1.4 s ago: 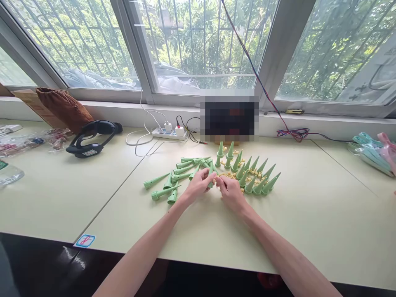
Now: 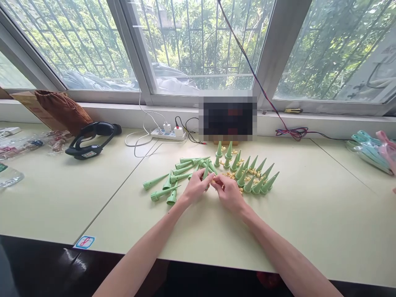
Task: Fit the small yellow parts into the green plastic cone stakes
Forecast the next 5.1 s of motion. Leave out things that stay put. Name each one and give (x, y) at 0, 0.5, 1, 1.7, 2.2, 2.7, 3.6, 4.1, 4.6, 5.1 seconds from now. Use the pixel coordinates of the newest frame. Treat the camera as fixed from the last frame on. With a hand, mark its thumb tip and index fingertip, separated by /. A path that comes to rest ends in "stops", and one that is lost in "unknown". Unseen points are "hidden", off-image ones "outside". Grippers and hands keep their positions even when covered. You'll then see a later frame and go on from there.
right hand: (214, 182)/(213, 187) (212, 183)/(213, 190) (212, 181)/(212, 185) (213, 183)/(214, 189) (214, 181)/(215, 190) (213, 184)/(212, 188) (213, 182)/(216, 192) (212, 182)/(214, 191) (212, 184)/(216, 191) (213, 186)/(218, 193)

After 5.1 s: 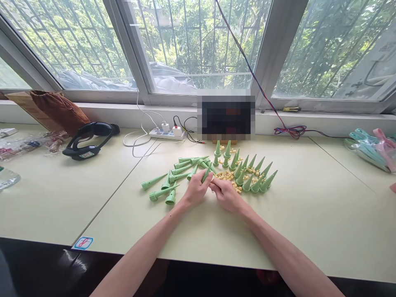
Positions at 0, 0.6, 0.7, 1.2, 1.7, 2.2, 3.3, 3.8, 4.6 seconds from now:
green plastic cone stake: (206, 174) (205, 175) (205, 175) (205, 174) (206, 174) (207, 172) (206, 150) (206, 154) (207, 158)
small yellow plastic valve: hidden hidden hidden hidden (211, 177) (212, 175) (209, 147) (210, 154) hidden
left hand: (213, 173)/(206, 183) (212, 173)/(209, 185) (212, 173)/(209, 185) (211, 173)/(206, 184) (208, 170)/(209, 179) (211, 173)/(208, 180) (212, 149)/(208, 151) (210, 157)/(207, 158) (196, 157)/(198, 158)
right hand: (211, 185)/(217, 193) (211, 184)/(215, 194) (211, 184)/(215, 195) (211, 183)/(215, 195) (214, 178)/(217, 190) (216, 174)/(220, 187) (213, 176)/(219, 189) (211, 177)/(218, 190) (211, 179)/(219, 190)

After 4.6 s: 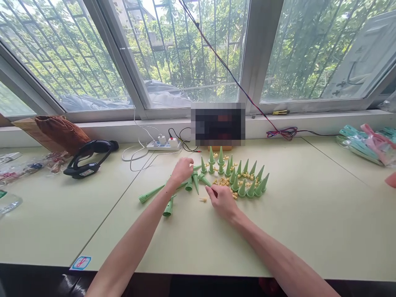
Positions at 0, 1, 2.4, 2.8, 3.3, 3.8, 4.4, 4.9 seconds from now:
green plastic cone stake: hidden (189, 168) (202, 183) stops
small yellow plastic valve: hidden hidden (219, 196) (218, 198) (214, 193) (209, 189) stops
left hand: (193, 167)/(196, 167) (187, 171)/(190, 167) (201, 188)/(205, 187) (201, 189)/(206, 186) (205, 192)/(208, 192) (203, 189)/(207, 185) (208, 194)/(210, 191) (207, 192)/(212, 186)
right hand: (207, 187)/(217, 198) (207, 188)/(217, 199) (223, 196)/(226, 204) (223, 205)/(227, 208) (217, 195)/(221, 202) (212, 188)/(215, 192) (212, 189)/(214, 191) (213, 187)/(211, 191)

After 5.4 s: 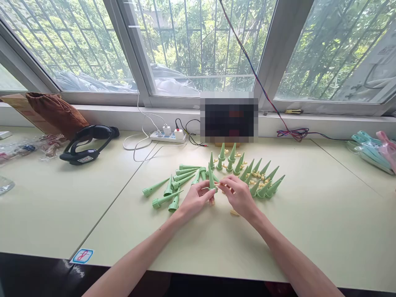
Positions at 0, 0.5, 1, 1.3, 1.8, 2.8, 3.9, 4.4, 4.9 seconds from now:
green plastic cone stake: (212, 180) (212, 181) (213, 181) (213, 182) (212, 181) (213, 181) (212, 180) (214, 183) (216, 188)
right hand: (221, 185)/(218, 188) (221, 185)/(219, 183) (221, 185)/(219, 182) (222, 184)/(219, 183) (221, 185)/(218, 188) (221, 184)/(224, 195) (221, 183)/(221, 187) (222, 183)/(224, 191) (223, 183)/(223, 186)

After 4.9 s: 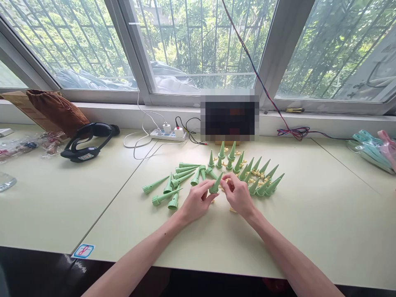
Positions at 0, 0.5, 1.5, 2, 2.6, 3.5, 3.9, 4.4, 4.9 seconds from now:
green plastic cone stake: (215, 186) (210, 178) (213, 181) (211, 178) (210, 175) (212, 176) (213, 178) stops
small yellow plastic valve: (222, 186) (216, 182) (218, 185) (216, 183) (215, 181) (217, 181) (218, 182) stops
left hand: (217, 194)/(221, 184) (215, 187)/(216, 179) (214, 190)/(216, 182) (215, 187)/(214, 180) (211, 182)/(211, 177) (212, 185)/(213, 177) (214, 187)/(214, 178) (215, 189)/(216, 180) (216, 189)/(216, 184)
right hand: (222, 181)/(222, 184) (218, 185)/(216, 179) (219, 183)/(221, 195) (218, 184)/(216, 189) (217, 185)/(213, 182) (219, 184)/(214, 185) (221, 182)/(217, 189) (222, 181)/(220, 187) (221, 181)/(221, 185)

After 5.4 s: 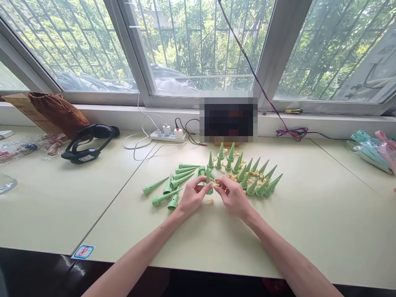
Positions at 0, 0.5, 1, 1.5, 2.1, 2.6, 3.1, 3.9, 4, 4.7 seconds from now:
right hand: (216, 186)/(213, 183) (217, 188)/(214, 190) (217, 187)/(219, 195) (216, 188)/(218, 194) (216, 187)/(219, 197) (214, 189)/(212, 185) (215, 189)/(210, 187) (217, 185)/(224, 196) (217, 185)/(224, 196) (216, 187)/(210, 181)

